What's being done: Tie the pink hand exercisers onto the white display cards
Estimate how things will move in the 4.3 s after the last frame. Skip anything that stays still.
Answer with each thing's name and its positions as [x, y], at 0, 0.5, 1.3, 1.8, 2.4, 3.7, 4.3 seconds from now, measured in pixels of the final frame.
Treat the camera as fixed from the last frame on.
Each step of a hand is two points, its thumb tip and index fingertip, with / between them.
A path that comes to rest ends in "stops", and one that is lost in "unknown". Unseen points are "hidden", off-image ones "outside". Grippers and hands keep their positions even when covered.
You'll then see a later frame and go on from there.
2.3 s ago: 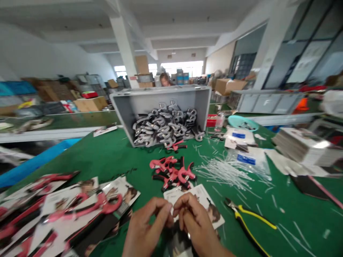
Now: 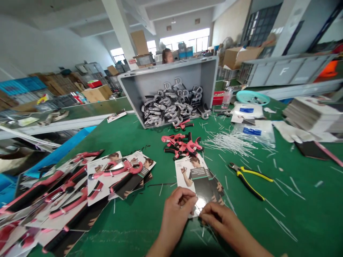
white printed display card: [194, 184] [194, 184] [193, 179] [193, 200] [189, 190] [193, 185] [192, 186]
white zip tie: [203, 222] [207, 222] [207, 181] [211, 171] [195, 174] hidden hidden
left hand: [197, 198]/[195, 198] [188, 192]/[195, 195] [185, 183]/[179, 176] [187, 199]/[185, 190] [181, 188]/[182, 183] [191, 191]/[196, 183] [189, 190]/[192, 190]
right hand: [200, 215]/[203, 221] [199, 204]/[203, 213] [204, 186]/[205, 188] [202, 178]/[203, 179] [190, 178]/[191, 181] [194, 174]/[192, 175] [195, 176]/[191, 178]

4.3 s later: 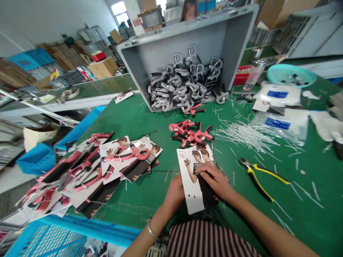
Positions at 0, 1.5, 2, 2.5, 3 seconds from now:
white printed display card: [197, 178] [192, 175] [189, 175] [195, 182] [200, 182]
white zip tie: hidden hidden hidden [228, 155] [227, 146]
left hand: [193, 183]/[197, 183] [189, 176]/[186, 166] [177, 182]/[176, 171] [179, 168]/[179, 166] [181, 168]/[183, 164]
right hand: [202, 172]/[196, 173] [218, 156]/[214, 158] [228, 141]/[230, 142] [228, 149]/[227, 155] [227, 143]/[227, 145]

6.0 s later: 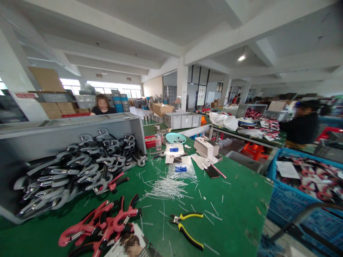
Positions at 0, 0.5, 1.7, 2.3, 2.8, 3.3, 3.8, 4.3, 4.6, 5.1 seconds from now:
pink and black hand exerciser: [125, 213] [125, 213] [125, 213] [125, 216] [134, 195] outside outside outside outside outside

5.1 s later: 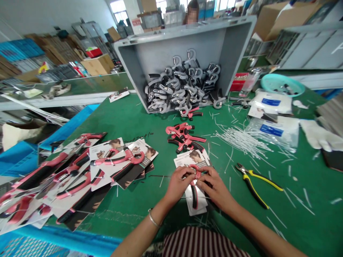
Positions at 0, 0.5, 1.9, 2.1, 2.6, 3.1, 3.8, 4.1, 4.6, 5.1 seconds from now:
white printed display card: [198, 186] [198, 186] [198, 186] [198, 186] [198, 186] [198, 186] [198, 186] [198, 186] [194, 184] [184, 189]
pink and black hand exerciser: [196, 179] [196, 179] [191, 181] [191, 181] [194, 176] [195, 176] [194, 175] [194, 176] [192, 178] [183, 186]
left hand: [195, 175]/[198, 175] [196, 179]/[199, 180] [187, 201]/[186, 200] [188, 197]/[191, 199] [195, 188]/[197, 186] [195, 192]/[195, 188] [195, 194]/[200, 189] [193, 194]/[195, 193] [193, 195]/[184, 176] [169, 192]/[167, 175]
right hand: [199, 182]/[196, 184] [198, 180]/[196, 183] [198, 203]/[195, 200] [202, 198]/[199, 201] [198, 188]/[197, 188] [203, 190]/[205, 194] [198, 194]/[200, 193] [200, 195]/[202, 196] [197, 201]/[195, 205] [244, 193]/[254, 171]

